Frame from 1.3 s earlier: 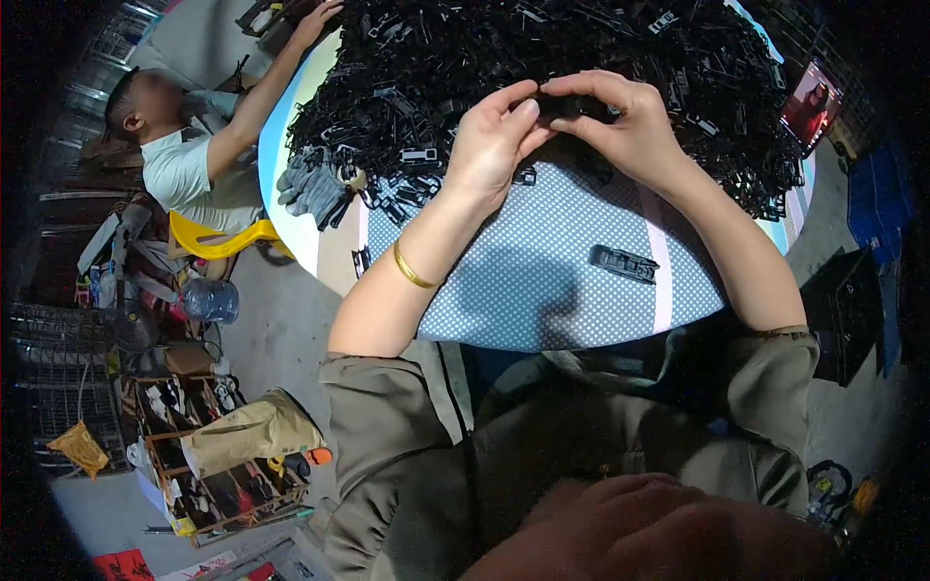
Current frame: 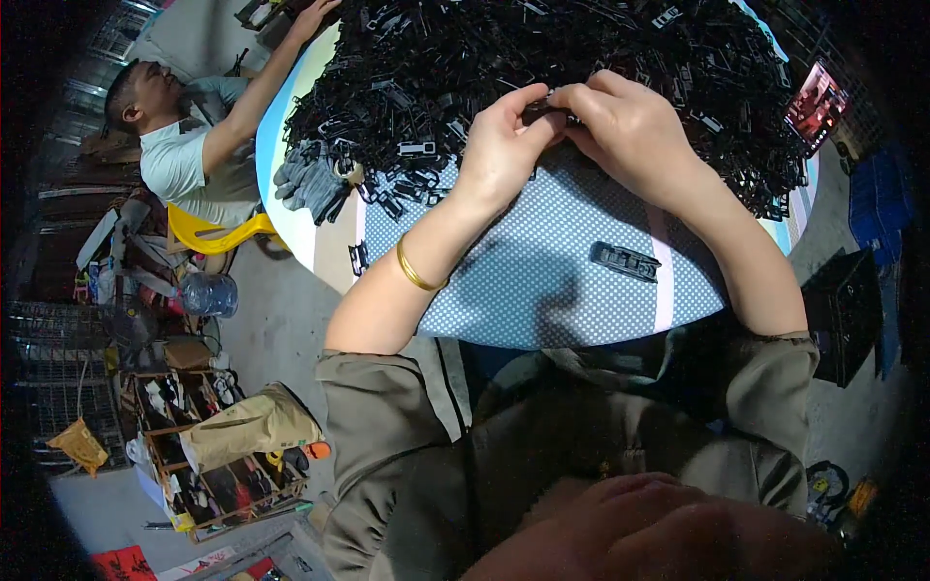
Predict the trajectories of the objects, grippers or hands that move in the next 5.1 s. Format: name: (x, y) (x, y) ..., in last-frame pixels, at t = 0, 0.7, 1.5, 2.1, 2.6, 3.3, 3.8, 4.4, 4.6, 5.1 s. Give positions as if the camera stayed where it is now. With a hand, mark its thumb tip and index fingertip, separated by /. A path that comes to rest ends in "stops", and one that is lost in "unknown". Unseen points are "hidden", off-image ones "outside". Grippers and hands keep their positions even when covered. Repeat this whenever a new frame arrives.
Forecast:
black plastic latch part: (549, 112) (552, 94) (612, 227) stops
black plastic latch part: hidden hidden hidden hidden (553, 79) (616, 178) (572, 95) (559, 81) stops
left hand: (549, 113)/(550, 93) (537, 100)/(533, 65) (481, 67)/(465, 62) (449, 81)/(451, 55) (537, 101)/(537, 63) (610, 194)/(605, 171) (550, 84)/(572, 84) (536, 86)/(539, 67) (535, 84)/(537, 64) (539, 90)/(541, 71)
right hand: (576, 128)/(561, 100) (570, 107)/(558, 84) (597, 162)/(585, 142) (585, 109)/(569, 81) (582, 79)/(563, 53) (591, 67)/(588, 49) (587, 95)/(578, 67) (587, 75)/(582, 70) (590, 75)/(592, 68) (589, 78)/(593, 77)

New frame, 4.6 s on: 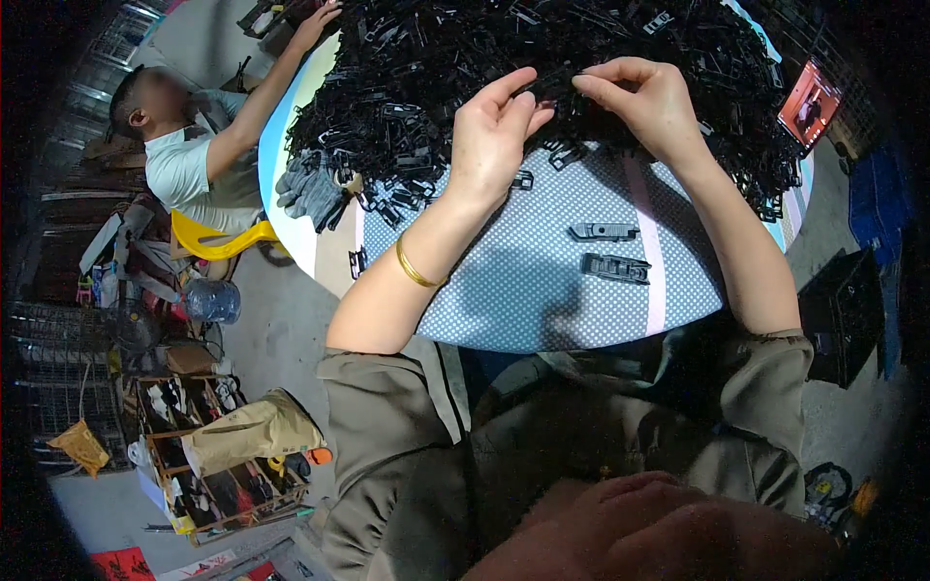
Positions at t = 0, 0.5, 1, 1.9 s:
black plastic latch part: (551, 89) (554, 93) (536, 60) (552, 99)
left hand: (526, 94)/(528, 74) (530, 100)/(532, 80) (501, 72)/(497, 47) (523, 95)/(526, 74)
right hand: (579, 84)/(582, 77) (578, 86)/(583, 85) (586, 70)/(609, 80) (570, 85)/(564, 76)

